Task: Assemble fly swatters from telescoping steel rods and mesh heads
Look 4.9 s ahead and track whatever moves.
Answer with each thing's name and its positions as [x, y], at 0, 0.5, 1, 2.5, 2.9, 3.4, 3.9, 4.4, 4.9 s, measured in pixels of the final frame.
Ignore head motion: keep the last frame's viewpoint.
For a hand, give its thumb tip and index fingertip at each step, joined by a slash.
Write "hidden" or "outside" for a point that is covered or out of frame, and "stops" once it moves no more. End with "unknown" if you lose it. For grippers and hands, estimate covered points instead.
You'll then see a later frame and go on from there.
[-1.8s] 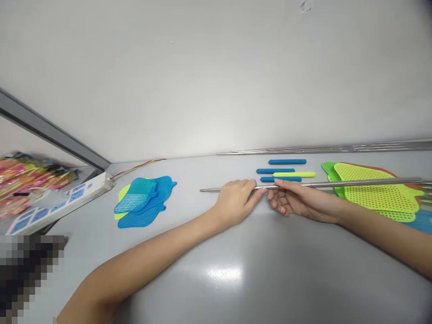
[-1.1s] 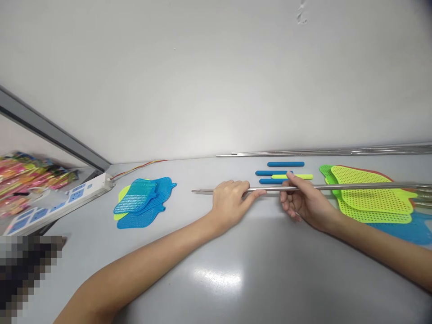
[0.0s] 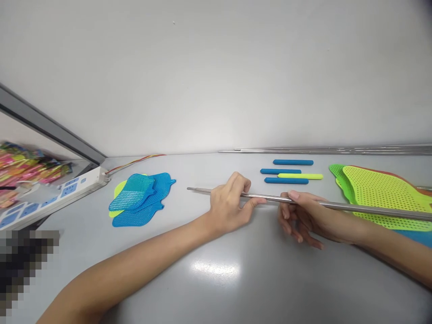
telescoping steel rod: [307, 202] [308, 202] [311, 195] [310, 200] [307, 200] [309, 200] [309, 190] [317, 191] [341, 189]
left hand: [265, 198]/[247, 194] [263, 198]/[253, 194] [264, 190]/[252, 185] [267, 198]/[247, 192] [263, 198]/[248, 191] [267, 200]/[254, 194] [253, 183]/[259, 184] [255, 189]/[266, 213] [240, 154]/[281, 168]
right hand: [288, 193]/[289, 217] [287, 193]/[289, 217] [293, 184]/[294, 206] [292, 189]/[297, 216] [290, 191]/[295, 216] [294, 190]/[299, 217] [304, 182]/[309, 205] [304, 182]/[308, 201] [303, 181]/[309, 201]

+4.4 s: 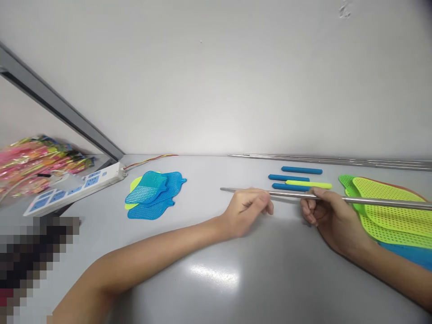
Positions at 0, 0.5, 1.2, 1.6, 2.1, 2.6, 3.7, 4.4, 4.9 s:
telescoping steel rod: [325, 198] [350, 198] [345, 194] [351, 194] [356, 190] [350, 205] [357, 215] [353, 204] [347, 200]
left hand: [265, 192]/[274, 216] [253, 158]/[291, 174] [257, 201]/[272, 208] [255, 187]/[260, 190] [255, 190]/[259, 198] [253, 195]/[254, 205] [262, 207]/[261, 216] [254, 194]/[253, 198] [250, 189]/[249, 194]
right hand: [313, 189]/[316, 208] [312, 188]/[317, 208] [322, 188]/[326, 206] [329, 185]/[330, 203] [314, 187]/[298, 188] [304, 202]/[287, 196] [294, 206]/[270, 203] [306, 193]/[283, 191] [308, 189]/[286, 190]

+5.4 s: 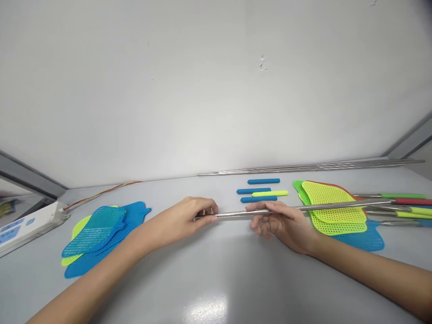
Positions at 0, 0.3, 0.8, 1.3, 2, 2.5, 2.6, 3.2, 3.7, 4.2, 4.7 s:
telescoping steel rod: [297, 209] [296, 208] [300, 208] [299, 231] [299, 232] [300, 230] [300, 230] [302, 237] [305, 214] [305, 205] [309, 205]
left hand: [218, 216]/[218, 222] [217, 216]/[217, 222] [215, 214]/[208, 228] [209, 221]/[203, 235] [206, 228]/[205, 240] [209, 228]/[207, 241] [212, 227]/[208, 241] [223, 230]/[214, 246] [226, 215]/[221, 232] [223, 209]/[224, 216] [224, 209]/[223, 218]
right hand: [265, 204]/[248, 208] [266, 205]/[250, 209] [265, 202]/[247, 208] [266, 212]/[242, 243] [267, 216]/[251, 257] [268, 215]/[253, 256] [269, 216]/[253, 257] [267, 224]/[255, 263] [261, 207]/[256, 243] [264, 199]/[261, 220] [264, 199]/[261, 220]

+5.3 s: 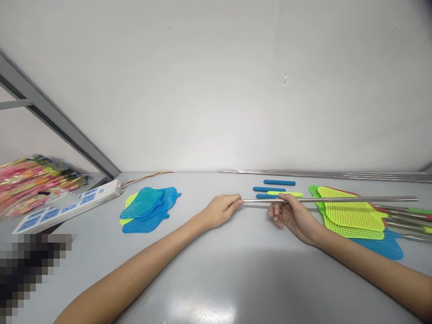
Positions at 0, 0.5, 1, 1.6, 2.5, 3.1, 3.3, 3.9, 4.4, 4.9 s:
telescoping steel rod: [319, 200] [314, 198] [316, 198] [317, 199] [299, 192] [297, 191] [297, 191] [310, 201] [313, 213] [309, 208]
right hand: [280, 193]/[279, 212] [278, 193]/[276, 210] [278, 193]/[278, 211] [275, 194]/[273, 212] [274, 190]/[273, 204] [274, 189]/[274, 203] [273, 189]/[275, 203] [274, 196]/[276, 214] [269, 204]/[266, 223] [268, 201]/[267, 219]

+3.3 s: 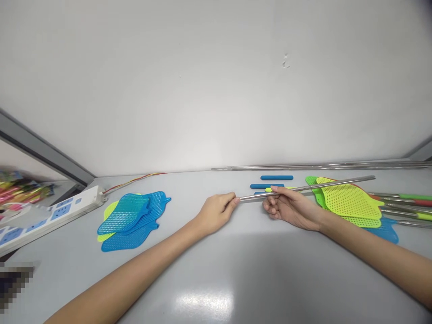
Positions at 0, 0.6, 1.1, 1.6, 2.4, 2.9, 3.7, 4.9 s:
telescoping steel rod: [299, 189] [315, 199] [320, 212] [314, 206] [316, 199] [316, 198] [314, 203] [307, 213]
left hand: [238, 199]/[231, 210] [238, 202]/[231, 214] [239, 204]/[230, 217] [239, 203]/[231, 216] [240, 203]/[231, 215] [239, 204]/[231, 214] [238, 207]/[237, 212] [243, 217]/[237, 229]
right hand: [274, 188]/[276, 203] [275, 196]/[279, 216] [271, 206]/[269, 226] [270, 202]/[270, 222] [270, 199]/[272, 217] [270, 199]/[272, 216] [274, 195]/[279, 223] [271, 207]/[270, 231]

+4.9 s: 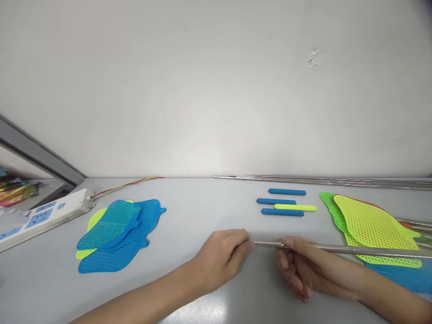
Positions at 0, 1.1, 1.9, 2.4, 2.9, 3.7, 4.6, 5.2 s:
telescoping steel rod: [334, 249] [328, 263] [328, 280] [329, 262] [330, 239] [333, 278] [339, 257] [338, 233]
left hand: [250, 242]/[241, 257] [246, 247]/[239, 258] [256, 265]/[243, 272] [257, 251]/[243, 266] [249, 235]/[250, 248] [247, 256]/[243, 265] [256, 259]/[258, 270] [257, 253]/[256, 272]
right hand: [284, 234]/[284, 268] [289, 241]/[287, 282] [284, 263]/[285, 296] [282, 244]/[283, 278] [283, 227]/[283, 257] [282, 261]/[283, 290] [279, 252]/[286, 280] [285, 231]/[292, 268]

